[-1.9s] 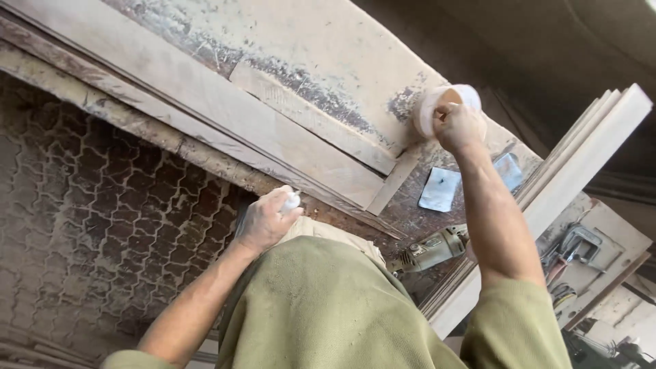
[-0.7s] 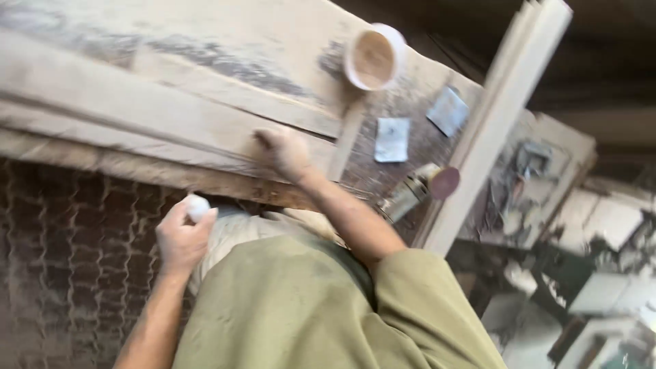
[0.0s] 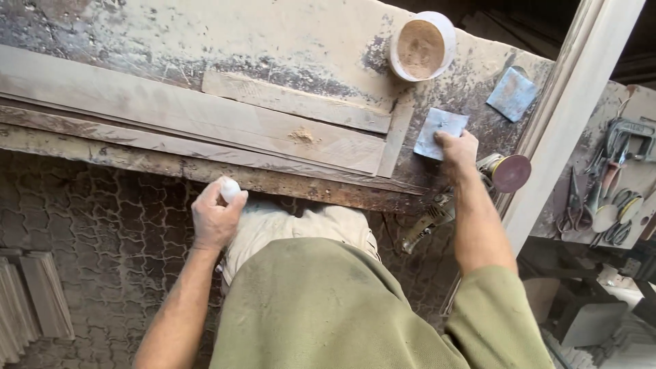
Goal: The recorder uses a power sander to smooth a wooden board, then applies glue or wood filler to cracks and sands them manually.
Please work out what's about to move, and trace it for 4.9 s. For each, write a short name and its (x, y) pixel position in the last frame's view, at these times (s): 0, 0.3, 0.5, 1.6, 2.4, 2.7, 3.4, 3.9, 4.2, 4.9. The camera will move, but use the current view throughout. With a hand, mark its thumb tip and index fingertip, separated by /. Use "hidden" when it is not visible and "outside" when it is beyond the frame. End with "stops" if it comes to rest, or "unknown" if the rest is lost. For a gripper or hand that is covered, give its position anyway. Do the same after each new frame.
small white glue bottle: (230, 190) (137, 119) (91, 61) (107, 59) (99, 60) (102, 66) (214, 140) (334, 174) (329, 170) (294, 158)
light blue sandpaper piece: (440, 133) (363, 140) (305, 128) (359, 136) (183, 109) (183, 115) (297, 144) (433, 149) (434, 149) (428, 145)
left hand: (248, 192)/(235, 193) (153, 111)/(148, 121) (105, 61)/(103, 58) (122, 57)/(109, 54) (112, 58)/(100, 48) (110, 68)/(115, 64) (225, 140)/(217, 138) (343, 181)/(328, 181) (337, 177)/(323, 179) (303, 165)/(292, 168)
right hand: (432, 134)/(442, 134) (371, 159)/(368, 132) (313, 151)/(313, 127) (357, 154)/(363, 135) (216, 144)/(200, 112) (208, 149)/(196, 123) (309, 167)/(292, 143) (416, 167)/(426, 144) stops

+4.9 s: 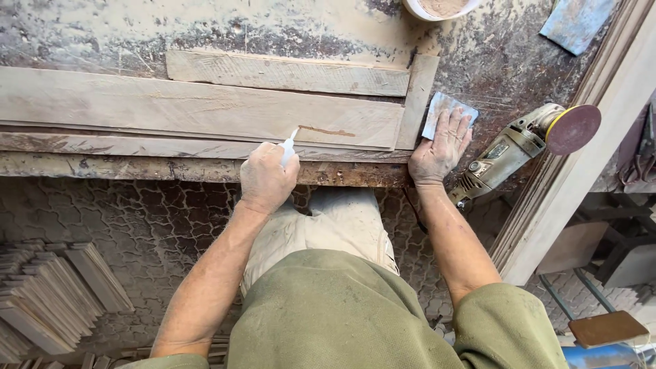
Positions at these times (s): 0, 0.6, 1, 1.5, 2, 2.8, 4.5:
small white glue bottle: (287, 151) (266, 147) (229, 146) (172, 144) (120, 139) (18, 128) hidden
light blue sandpaper piece: (449, 119) (450, 115) (448, 113) (451, 113) (456, 110) (472, 110) (451, 93)
left hand: (298, 158)/(286, 162) (276, 152)/(265, 158) (239, 150)/(230, 159) (177, 147)/(174, 152) (126, 143)/(128, 150) (25, 131)/(30, 145) (34, 140)/(47, 139)
right hand: (432, 137)/(445, 108) (435, 133)/(447, 106) (435, 131)/(445, 105) (438, 137)/(450, 103) (445, 136)/(457, 102) (460, 134)/(471, 99) (451, 111)/(455, 77)

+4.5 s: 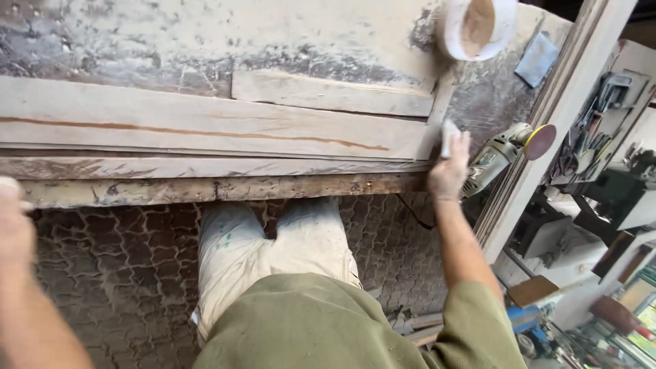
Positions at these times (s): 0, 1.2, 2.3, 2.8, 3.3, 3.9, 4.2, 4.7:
small white glue bottle: hidden outside outside hidden hidden (406, 184) (464, 137) (475, 138)
light blue sandpaper piece: (451, 138) (354, 137) (106, 101) (75, 117) (395, 145) (485, 141) stops
long pale wooden board: (200, 126) (200, 126) (200, 126) (200, 126) (200, 126) (200, 126) (200, 126) (199, 153)
left hand: (7, 191)/(19, 187) outside outside unknown
right hand: (450, 152)/(454, 127) (341, 159)/(343, 132) (97, 119)/(67, 84) (100, 140)/(59, 106) (386, 161)/(392, 140) (368, 175)/(376, 149) (444, 127)/(463, 120) (414, 179)/(423, 170)

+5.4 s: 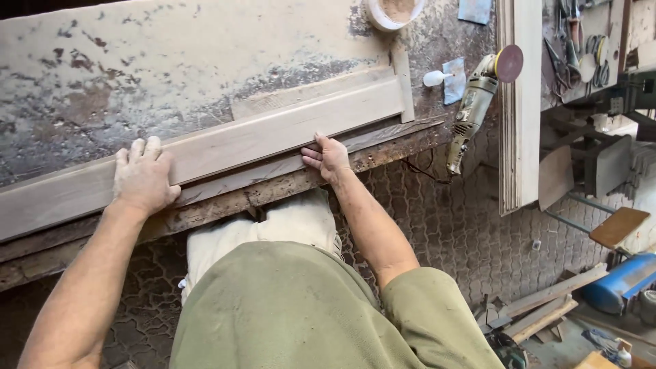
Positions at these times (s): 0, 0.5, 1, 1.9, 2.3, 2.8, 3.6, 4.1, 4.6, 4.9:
small white glue bottle: (435, 78) (435, 78) (435, 78) (435, 78) (417, 99) (397, 182) hidden hidden (361, 210) (364, 210)
long pale wooden board: (190, 156) (189, 155) (189, 145) (235, 148) stops
left hand: (175, 188)/(164, 160) (155, 191)/(152, 166) (130, 188)/(125, 157) (254, 155)/(238, 148) (404, 144)/(392, 114) (388, 185)/(371, 189) (378, 212)/(369, 216) (366, 232)/(360, 253) (370, 218)/(357, 202) (376, 214)/(363, 205)
right hand: (318, 134)/(313, 138) (310, 173)/(316, 166) (343, 137)/(348, 125) (413, 98)/(443, 84) (405, 108)/(410, 94) (405, 172)/(399, 159) (393, 205)/(391, 199) (467, 92)/(471, 102) (451, 11)/(451, 19) (402, 5)/(401, 12)

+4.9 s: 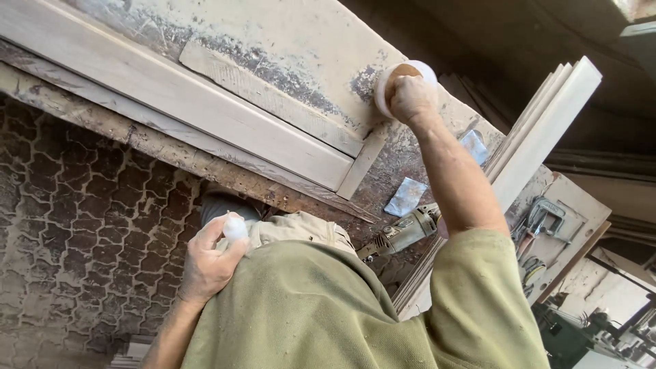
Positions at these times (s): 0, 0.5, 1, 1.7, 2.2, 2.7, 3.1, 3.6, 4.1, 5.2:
small white glue bottle: (235, 228) (241, 216) (235, 220) (165, 137) (87, 5) (80, 12) (67, 18) outside (64, 99) (211, 145)
light blue sandpaper piece: (406, 197) (406, 197) (406, 181) (335, 172) (276, 136) (250, 111) (283, 138) (66, 71) (226, 129) (340, 147)
left hand: (247, 241)/(242, 224) (255, 230)/(254, 214) (247, 234)/(247, 216) (177, 145)/(176, 143) (95, 19)/outside (91, 30)/outside (77, 35)/(72, 9) (11, 15)/outside (79, 107)/(67, 95) (216, 146)/(209, 153)
right hand: (394, 97)/(391, 102) (320, 154)/(318, 152) (392, 181)/(423, 170) (322, 181)/(331, 160) (261, 154)/(264, 123) (239, 130)/(251, 106) (282, 151)/(286, 133) (60, 103)/(40, 67) (223, 157)/(220, 118) (324, 162)/(338, 143)

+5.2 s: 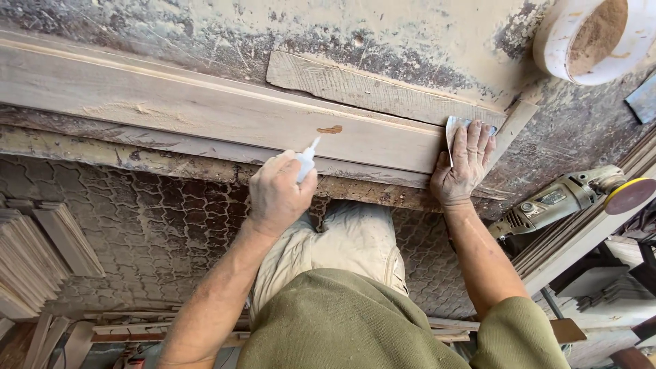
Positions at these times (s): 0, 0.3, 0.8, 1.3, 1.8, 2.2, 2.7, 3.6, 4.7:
small white glue bottle: (303, 163) (289, 160) (195, 147) (310, 165) (341, 172) (371, 181) (408, 180) outside outside
light blue sandpaper piece: (467, 138) (468, 138) (464, 135) (464, 140) (483, 149) (537, 152) (526, 152) (101, 150) (383, 154)
left hand: (311, 166)/(304, 173) (297, 166)/(289, 170) (206, 149)/(200, 158) (319, 171)/(307, 176) (352, 178)/(338, 181) (381, 187)/(366, 192) (415, 191)/(400, 191) outside outside
right hand: (439, 154)/(459, 124) (440, 154)/(461, 124) (440, 149)/(457, 121) (439, 151)/(456, 125) (463, 169)/(473, 140) (512, 165)/(533, 141) (498, 160)/(516, 139) (119, 165)/(87, 142) (373, 158)/(378, 139)

